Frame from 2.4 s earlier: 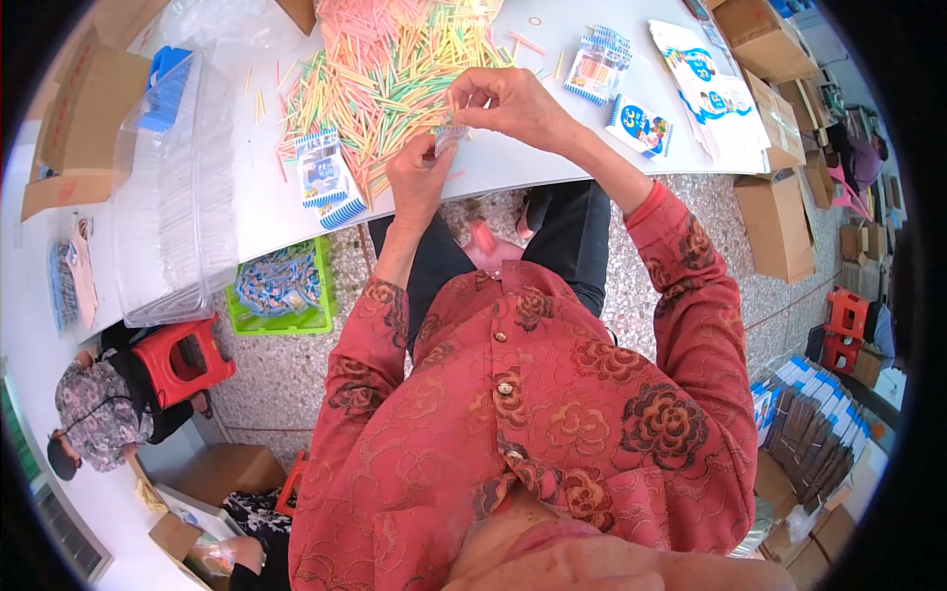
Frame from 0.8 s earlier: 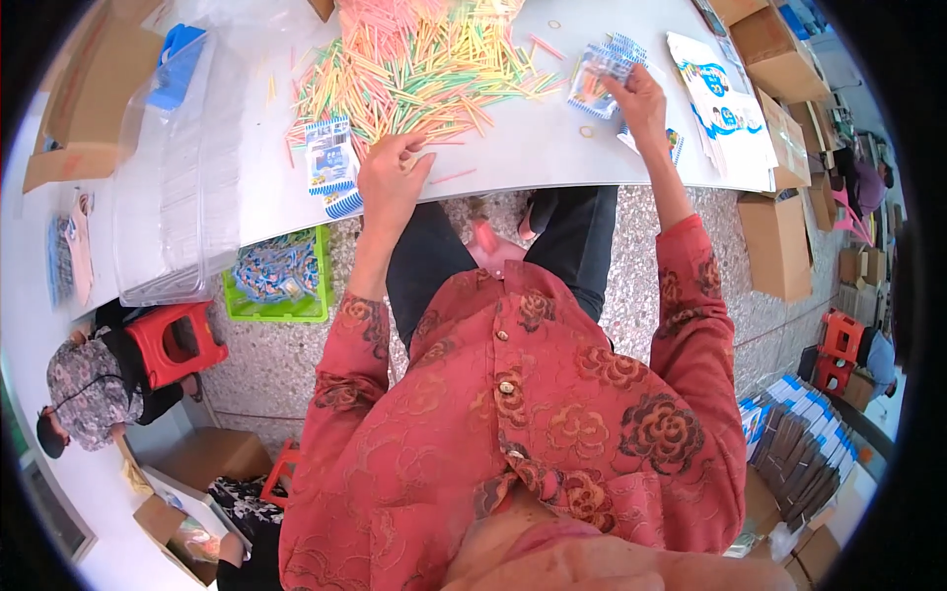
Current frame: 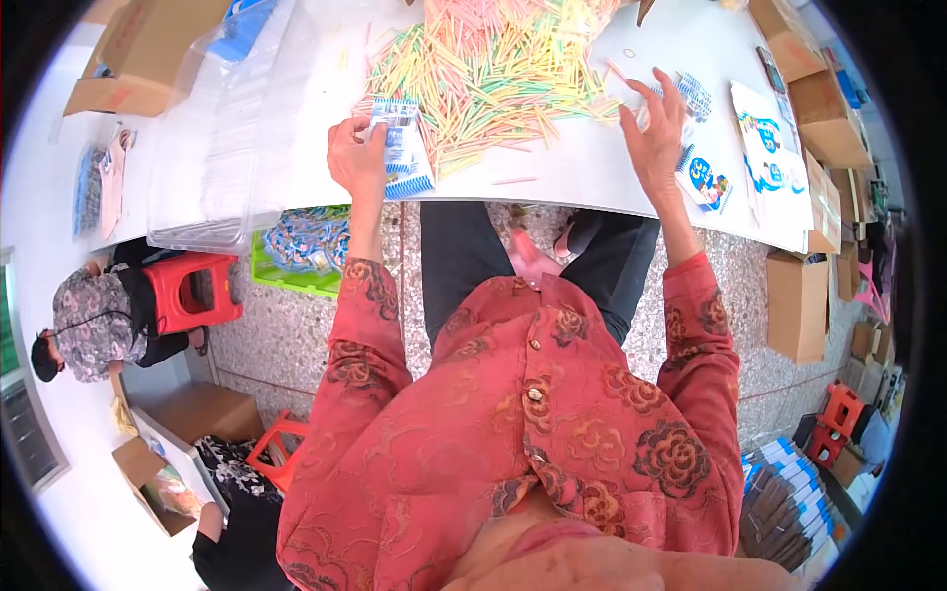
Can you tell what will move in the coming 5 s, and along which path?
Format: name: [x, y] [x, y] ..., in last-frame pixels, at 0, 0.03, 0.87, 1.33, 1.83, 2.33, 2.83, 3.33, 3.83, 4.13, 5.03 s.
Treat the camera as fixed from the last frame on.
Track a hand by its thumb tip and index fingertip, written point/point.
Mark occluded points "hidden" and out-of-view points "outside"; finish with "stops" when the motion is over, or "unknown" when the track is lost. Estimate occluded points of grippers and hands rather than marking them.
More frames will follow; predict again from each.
clear packet with blue striped edges: [394, 133] [393, 133] [497, 157] [510, 162] [494, 168] [507, 206] [455, 193] [406, 182] [438, 184] [464, 164] [493, 128]
bunch of pastel candy straws: hidden hidden hidden hidden hidden hidden hidden hidden hidden [476, 121] [509, 82]
left hand: [382, 127]/[362, 124] [380, 126]/[361, 123] [506, 164]/[505, 152] [513, 170]/[506, 149] [500, 180]/[494, 162] [509, 215]/[506, 198] [469, 201]/[459, 185] [420, 189]/[405, 176] [454, 193]/[444, 180] [477, 174]/[469, 161] [503, 145]/[498, 137]
right hand: [627, 109]/[634, 84] [619, 108]/[626, 84] [510, 140]/[508, 132] [524, 142]/[521, 134] [528, 160]/[518, 129] [544, 233]/[548, 222] [542, 146]/[535, 126] [464, 165]/[452, 149] [478, 141]/[476, 131] [495, 133]/[491, 122] [535, 58]/[528, 55]

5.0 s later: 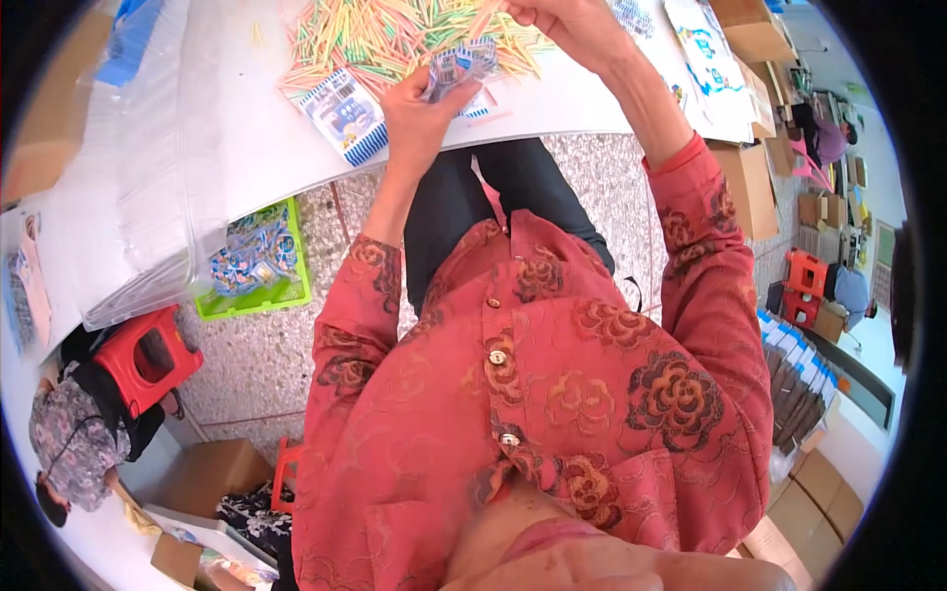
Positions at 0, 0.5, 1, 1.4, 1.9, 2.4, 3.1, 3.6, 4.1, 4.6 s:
clear packet with blue striped edges: [462, 71] [456, 82] [443, 73] [448, 62] [469, 59] [465, 63] [444, 75] [467, 73] [474, 70] [490, 69]
clear packet with blue striped edges: hidden hidden hidden hidden [441, 58] [429, 63] [401, 82] [427, 80] [429, 71] [446, 61]
bunch of pastel candy straws: [485, 18] [491, 11] [480, 8] [482, 5] [474, 43] hidden hidden hidden hidden hidden
bunch of pastel candy straws: hidden hidden hidden hidden hidden hidden [485, 63] [530, 7] [495, 26] [498, 68]
left hand: [470, 87]/[459, 81] [462, 95]/[452, 89] [457, 81]/[447, 73] [465, 71]/[452, 56] [488, 65]/[480, 50] [472, 68]/[467, 55] [446, 81]/[435, 69] [473, 83]/[462, 67] [474, 73]/[465, 58] [485, 70]/[472, 50]
right hand: outside [486, 7]/[476, 9] [476, 8]/[468, 9] [476, 22]/[469, 16] [497, 14]/outside [497, 41]/[459, 8] [500, 65]/[501, 61] [525, 8]/[516, 14] [490, 30]/[487, 39] [567, 49]/[540, 14]

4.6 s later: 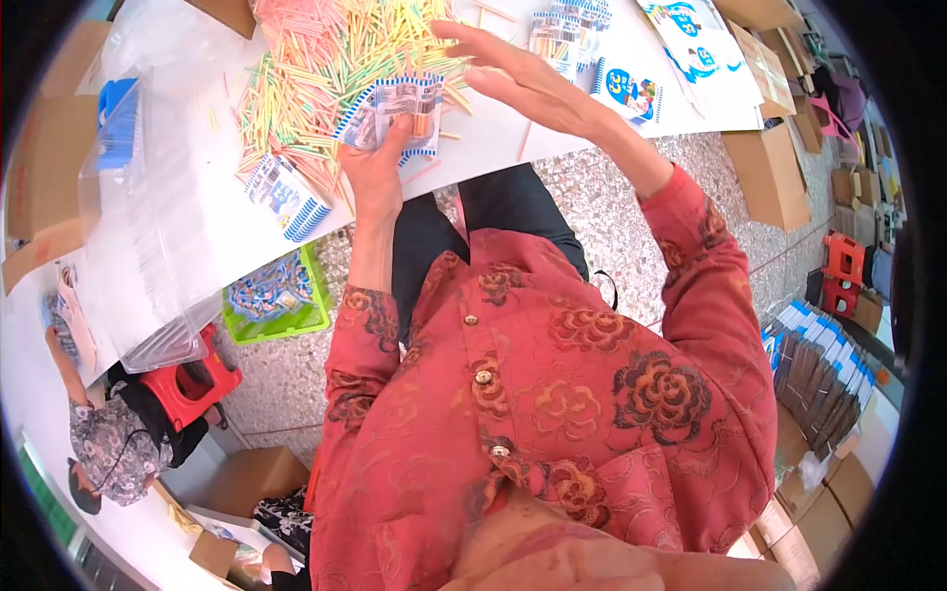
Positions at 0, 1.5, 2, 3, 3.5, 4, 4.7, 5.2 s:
clear packet with blue striped edges: [411, 114] [346, 134] [340, 149] [348, 152] [351, 160] [401, 146] [448, 127] [444, 128]
clear packet with blue striped edges: [364, 118] [302, 145] [296, 161] [309, 159] [305, 175] [356, 154] [379, 120] [375, 120]
stack of blue and white CC packets: [627, 90] [627, 90] [627, 90] [624, 89] [424, 149] stops
bunch of pastel candy straws: [420, 109] [341, 92] hidden hidden [345, 111] [403, 94] hidden hidden
left hand: [405, 117]/[391, 97] [334, 143]/[315, 127] [334, 154]/[308, 135] [337, 160]/[315, 140] [342, 167]/[320, 148] [390, 152]/[374, 130] [415, 114]/[398, 97] [412, 109]/[396, 89]
right hand: [469, 79]/[439, 43] [411, 113]/[392, 95] [429, 168]/[403, 155] [620, 118]/[626, 68] [443, 167]/[409, 120] [440, 112]/[418, 72] [473, 103]/[459, 80] [479, 107]/[458, 89]

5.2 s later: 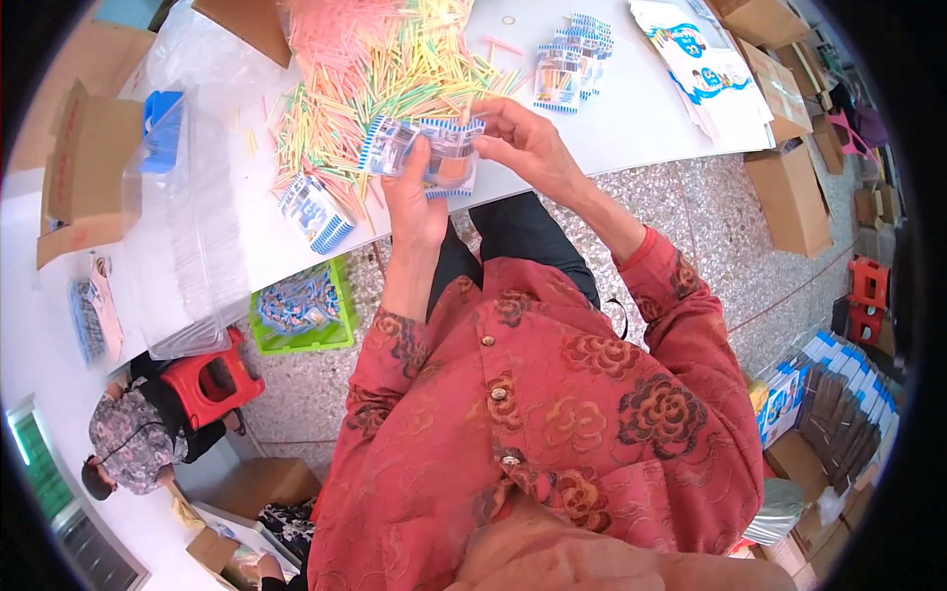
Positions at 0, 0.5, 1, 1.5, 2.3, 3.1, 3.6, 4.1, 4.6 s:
clear packet with blue striped edges: [450, 157] [532, 113] [563, 83] [560, 75] [531, 63] stops
clear packet with blue striped edges: [391, 149] [406, 151] [435, 157] [452, 165] [473, 179] [454, 187] [448, 206] [403, 193] [363, 206]
left hand: [423, 140]/[410, 122] [417, 144]/[413, 129] [430, 149]/[438, 138] [451, 156]/[458, 144] [475, 175]/[476, 173] [459, 203]/[450, 206] [459, 212]/[449, 212] [406, 206]/[401, 204] [369, 217]/[362, 205]
right hand: [481, 137]/[463, 121] [551, 117]/[543, 107] [583, 77]/[582, 83] [580, 92]/[576, 89] [496, 157]/[488, 137] [480, 179]/[461, 147] [474, 212]/[469, 204] [421, 114]/[414, 104] [338, 116]/[344, 100]

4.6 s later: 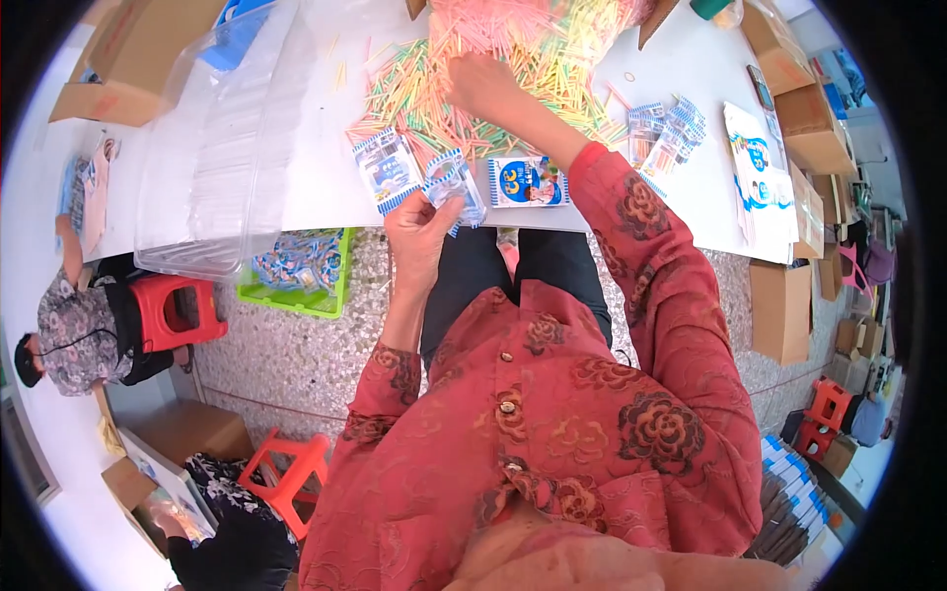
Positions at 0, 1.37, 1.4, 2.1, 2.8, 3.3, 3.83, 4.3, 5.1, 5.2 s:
clear packet with blue striped edges: [453, 188] [513, 170] [514, 170] [521, 151] [520, 126] [516, 130] [514, 138] [512, 145] [543, 165] [542, 164]
bunch of pastel candy straws: [447, 83] [562, 108] [563, 109] [537, 112] [521, 139] hidden hidden hidden hidden hidden
pair of pink candy straws: [617, 96] [617, 96] [617, 96] [617, 96] [617, 96] [617, 96] [617, 96] [615, 101] [607, 115] [602, 118]
left hand: [455, 201]/[452, 187] [513, 180]/[505, 177] [515, 179]/[507, 177] [518, 159]/[515, 150] [498, 129]/[517, 127] [496, 129]/[509, 122] [513, 155]/[510, 142] [514, 159]/[512, 148] [544, 173]/[539, 164] [543, 174]/[538, 165]
right hand: [444, 91]/[455, 77] [561, 103]/[556, 99] [560, 107]/[555, 102] [530, 123]/[525, 112] [543, 86]/[515, 67] [538, 118]/[527, 105] [551, 126]/[540, 117] [606, 87]/[610, 83] [603, 119]/[599, 113] [596, 122]/[593, 117]

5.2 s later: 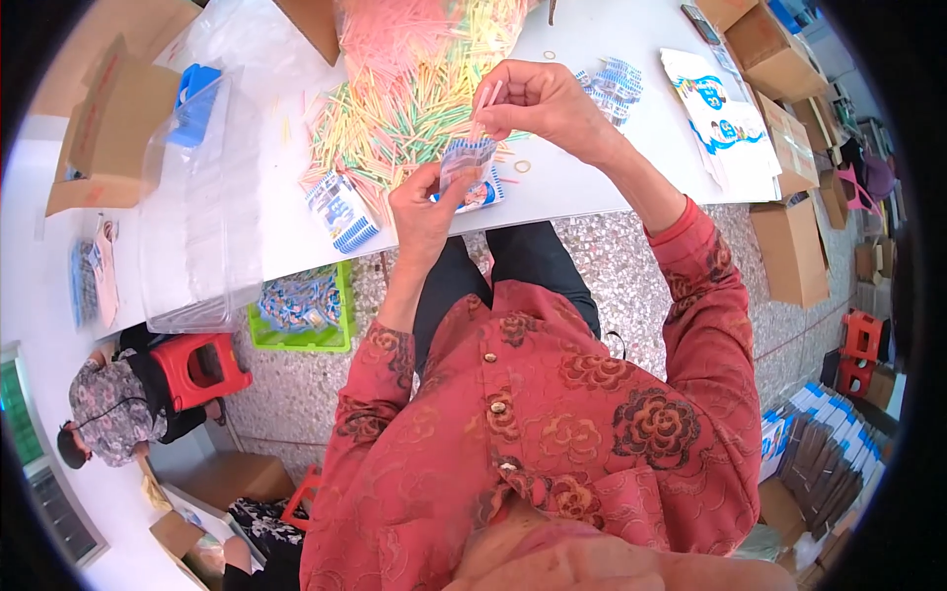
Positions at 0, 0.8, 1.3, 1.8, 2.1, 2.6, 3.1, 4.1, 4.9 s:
clear packet with blue striped edges: [466, 168] [458, 169] [472, 180] [496, 175] [512, 164] [531, 162] [596, 142] stops
clear packet with blue striped edges: [340, 208] [340, 208] [340, 208] [340, 208] [340, 208] [340, 208] [340, 208] [332, 213] [409, 179]
pair of pink candy straws: [485, 109] [486, 112] [498, 122] [493, 122] [486, 140] hidden hidden hidden hidden
left hand: [468, 178]/[463, 170] [461, 180]/[454, 176] [474, 189]/[465, 182] [490, 182]/[484, 175] [500, 176]/[499, 160] [518, 168]/[516, 152] [553, 167]/[546, 139] [328, 212]/[300, 214] [394, 189]/[381, 196]
right hand: [482, 115]/[480, 111] [483, 127]/[479, 121] [497, 143]/[493, 137] [502, 141]/[500, 131] [512, 127]/[485, 104] [537, 146]/[525, 128] [602, 137]/[606, 141] [613, 135]/[612, 134] [424, 159]/[426, 146]

